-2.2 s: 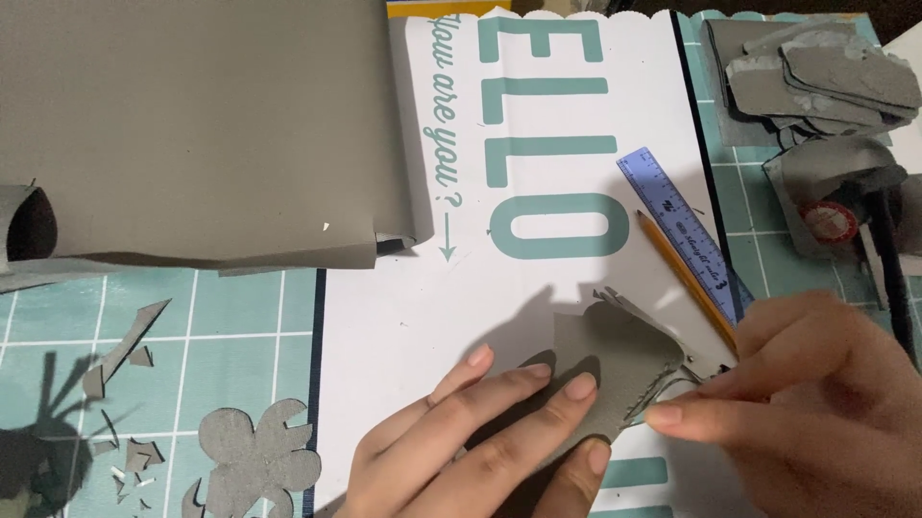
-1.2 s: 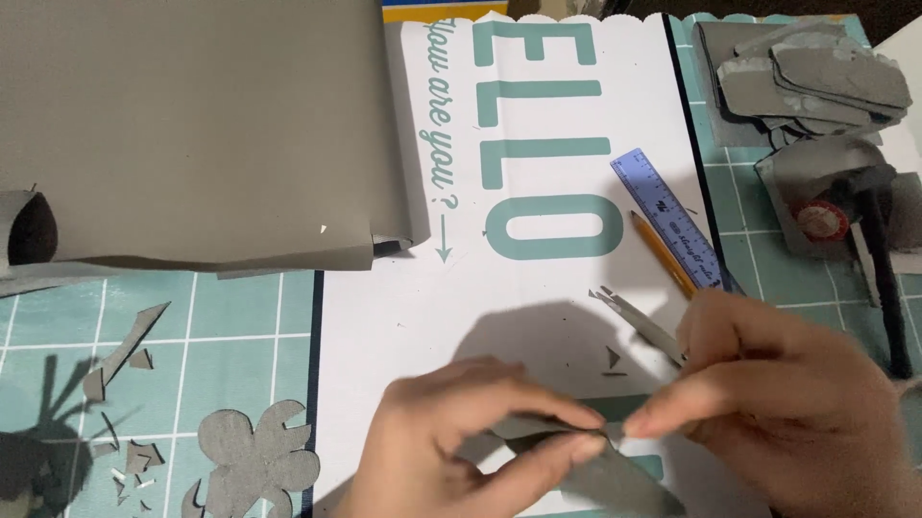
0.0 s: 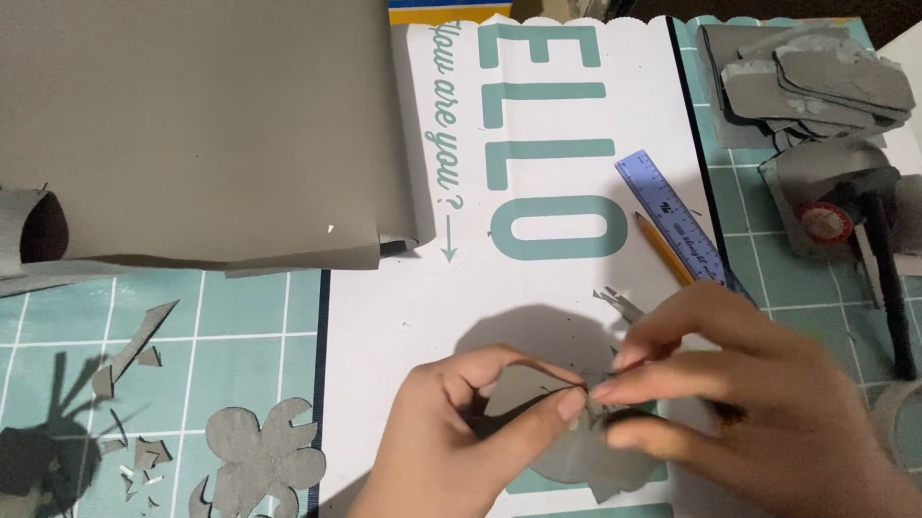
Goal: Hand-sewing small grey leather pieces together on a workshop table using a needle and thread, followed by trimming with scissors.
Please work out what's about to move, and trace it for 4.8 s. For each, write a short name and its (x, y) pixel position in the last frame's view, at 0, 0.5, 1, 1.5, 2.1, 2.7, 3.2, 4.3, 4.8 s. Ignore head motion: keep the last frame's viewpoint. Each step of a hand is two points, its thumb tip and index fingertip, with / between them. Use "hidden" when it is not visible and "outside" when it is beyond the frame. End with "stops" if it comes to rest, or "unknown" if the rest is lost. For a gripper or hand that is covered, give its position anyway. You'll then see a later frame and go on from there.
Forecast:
grey leather piece with crab appliqué: (579, 432) (597, 435) (583, 406) (579, 404) (567, 388) (577, 389) (529, 336) (517, 326) (532, 329)
sewing needle with thread: (591, 399) (615, 385) (639, 373) (617, 371) (601, 369) (595, 381) (563, 351) (549, 348) (569, 329)
left hand: (575, 396)/(584, 386) (570, 391)/(574, 384) (567, 386)/(577, 369) (567, 387)/(571, 361) (562, 410)/(574, 374) (596, 404)/(585, 415) (544, 379)/(560, 361) (525, 366)/(532, 345) (532, 374)/(551, 348)
right hand: (619, 420)/(604, 383) (804, 371)/(800, 385) (678, 359)/(669, 336) (646, 398)/(632, 375) (643, 392)/(621, 376) (615, 379)/(606, 369) (569, 356)/(565, 350) (556, 362)/(559, 363) (581, 349)/(577, 345)

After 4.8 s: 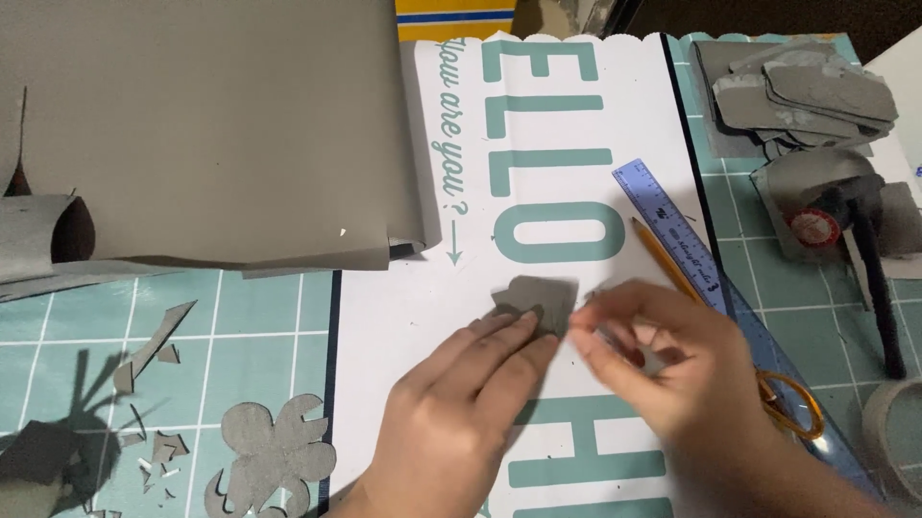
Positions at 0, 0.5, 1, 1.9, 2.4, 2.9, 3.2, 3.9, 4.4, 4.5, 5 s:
grey leather piece with crab appliqué: (533, 319) (562, 369) (566, 386) (627, 453) (624, 443) (593, 405) (583, 398) (582, 394) (576, 362) (576, 357) (530, 318)
sewing needle with thread: (569, 322) (597, 325) (595, 369) (669, 306) (674, 299) (632, 358) (604, 363) (602, 361) (586, 368) (583, 365) (560, 347)
left hand: (534, 362)/(551, 337) (559, 389)/(584, 371) (561, 390)/(588, 379) (609, 437)/(618, 403) (604, 428)/(614, 394) (561, 367)/(577, 356) (558, 363)/(573, 351) (565, 370)/(569, 355) (567, 409)/(576, 392) (573, 397)/(575, 383) (543, 364)/(555, 356)
right hand: (580, 341)/(577, 337) (599, 319)/(597, 341) (599, 360)/(634, 359) (667, 280)/(679, 304) (679, 284)/(666, 297) (661, 346)/(648, 334) (636, 373)/(631, 366) (631, 371)/(628, 360) (621, 376)/(602, 370) (604, 371)/(596, 364) (561, 343)/(567, 354)

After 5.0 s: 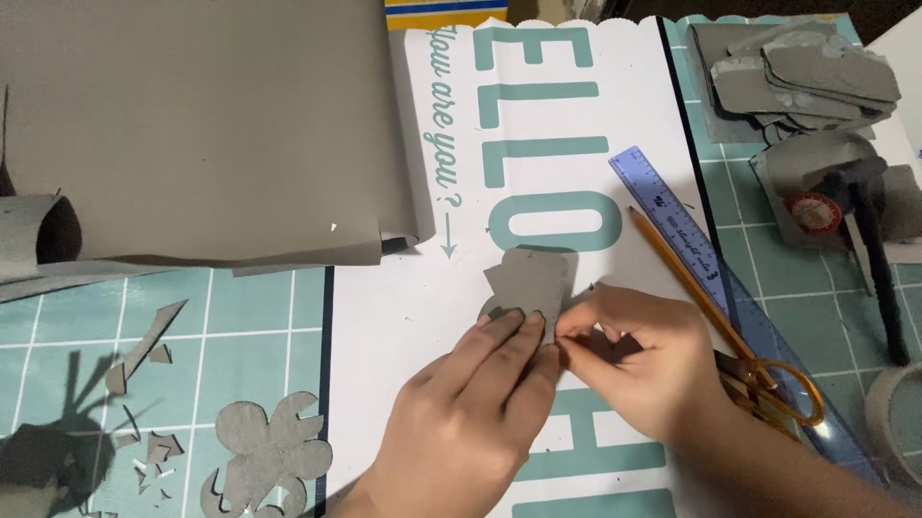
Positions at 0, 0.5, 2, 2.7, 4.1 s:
grey leather piece with crab appliqué: (524, 309) (520, 305) (530, 350) (580, 364) (583, 373)
sewing needle with thread: (556, 338) (543, 332) (570, 329) (636, 282) (631, 400)
left hand: (538, 356)/(550, 348) (519, 354)/(540, 342) (529, 348)/(526, 351) (565, 371)/(568, 356) (592, 414)/(582, 383)
right hand: (557, 334)/(563, 346) (549, 336)/(551, 336) (591, 329)/(600, 341) (653, 316)/(642, 299) (670, 372)/(649, 377)

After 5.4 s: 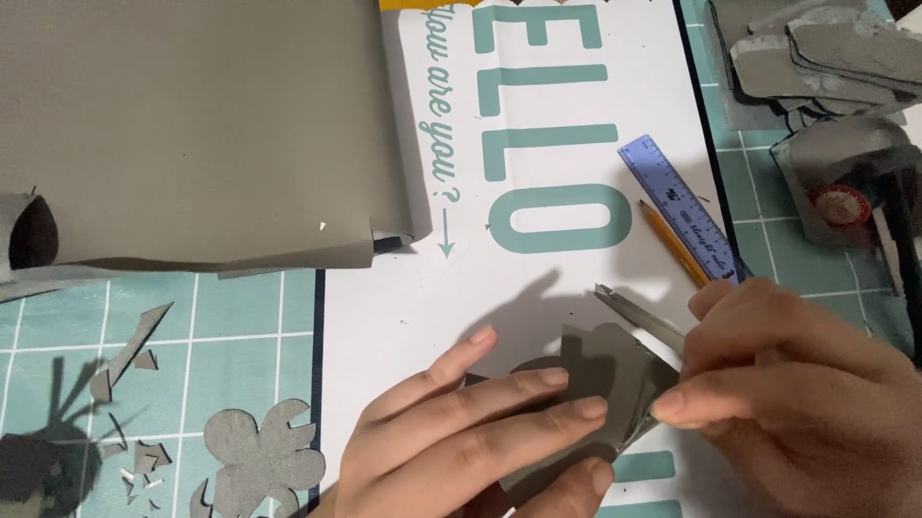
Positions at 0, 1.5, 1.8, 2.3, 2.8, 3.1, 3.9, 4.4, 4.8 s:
grey leather piece with crab appliqué: (588, 400) (554, 444) (558, 454) (562, 459) (576, 466) (557, 403) (578, 423) (582, 394) (577, 389)
sewing needle with thread: (640, 424) (567, 376) (587, 407) (583, 400) (595, 403) (594, 399) (591, 386) (743, 334) (617, 361)
left hand: (602, 449)/(586, 411) (553, 381)/(561, 372) (566, 397)/(569, 385) (565, 395)/(571, 381) (582, 411)/(580, 401) (556, 375)/(557, 369) (569, 390)/(564, 396) (553, 367)/(547, 364) (550, 365)/(551, 351)
right hand: (678, 383)/(664, 407) (586, 387)/(579, 380) (586, 399)/(599, 406) (587, 404)/(591, 409) (600, 396)/(590, 372) (629, 373)/(587, 372) (595, 376)/(614, 380) (710, 330)/(717, 343) (644, 377)/(640, 347)

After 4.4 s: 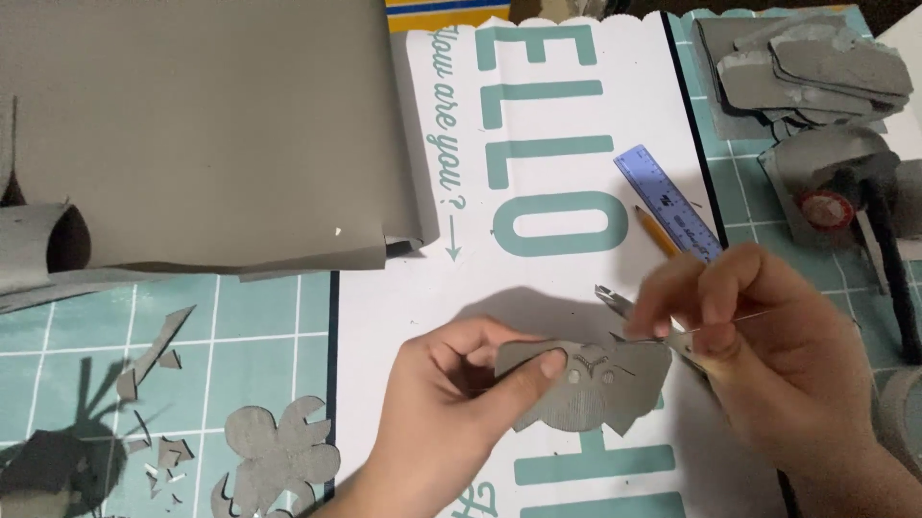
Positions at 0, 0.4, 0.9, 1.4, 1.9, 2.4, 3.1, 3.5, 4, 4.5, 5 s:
grey leather piece with crab appliqué: (582, 383) (577, 378) (577, 380) (577, 387) (570, 363) (580, 355) (583, 359) (569, 339) (579, 347) (574, 351) (580, 365)
sewing needle with thread: (728, 322) (614, 350) (598, 358) (601, 352) (586, 351) (586, 359) (594, 365) (582, 353) (587, 354) (584, 352) (591, 359)
left hand: (554, 358)/(549, 356) (552, 356)/(553, 343) (557, 362)/(558, 348) (561, 364)/(568, 349) (561, 387)/(563, 363) (557, 398)/(578, 364) (579, 382)/(580, 380) (544, 390)/(564, 359) (570, 380)/(576, 367) (565, 395)/(568, 369) (573, 394)/(567, 384)
right hand: (697, 319)/(705, 332) (639, 364)/(634, 337) (628, 373)/(615, 357) (641, 362)/(625, 358) (608, 354)/(606, 360) (600, 364)/(607, 354) (601, 367)/(615, 353) (595, 363)/(609, 348) (599, 362)/(599, 356) (585, 371)/(589, 355) (586, 379)/(609, 346)

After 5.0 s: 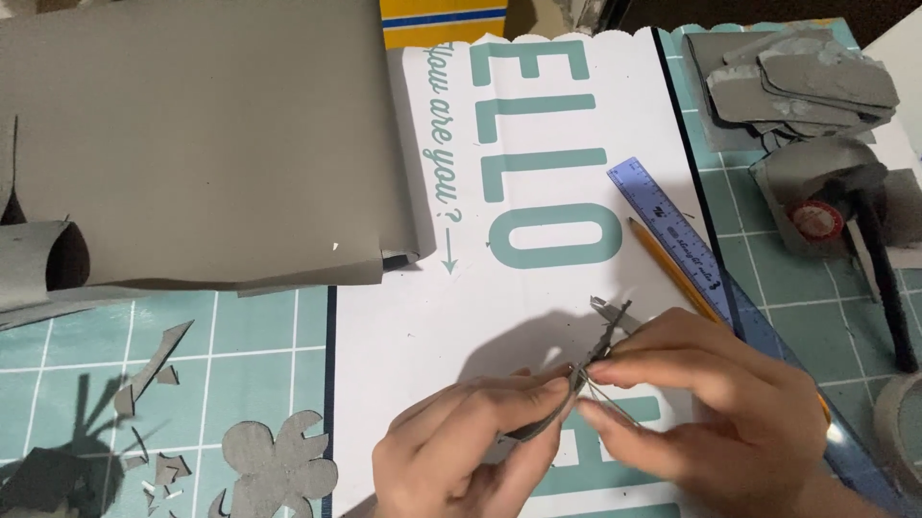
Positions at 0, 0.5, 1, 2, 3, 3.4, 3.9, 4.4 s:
grey leather piece with crab appliqué: (573, 381) (576, 385) (582, 387) (552, 337) (521, 323) (533, 338) (602, 431) (604, 427)
sewing needle with thread: (585, 374) (586, 381) (591, 397) (583, 366) (566, 324) (569, 357) (609, 376) (601, 392)
left hand: (567, 410)/(561, 401) (569, 408)/(562, 401) (574, 407)/(557, 408) (562, 387)/(568, 378) (520, 374)/(553, 350) (549, 385)/(573, 372) (583, 411)/(589, 398) (575, 405)/(591, 401)
right hand: (580, 394)/(602, 362) (594, 386)/(604, 370) (600, 414)/(611, 403) (580, 373)/(587, 370) (576, 348)/(577, 350) (576, 352)/(599, 369) (606, 340)/(614, 354) (598, 376)/(625, 370)

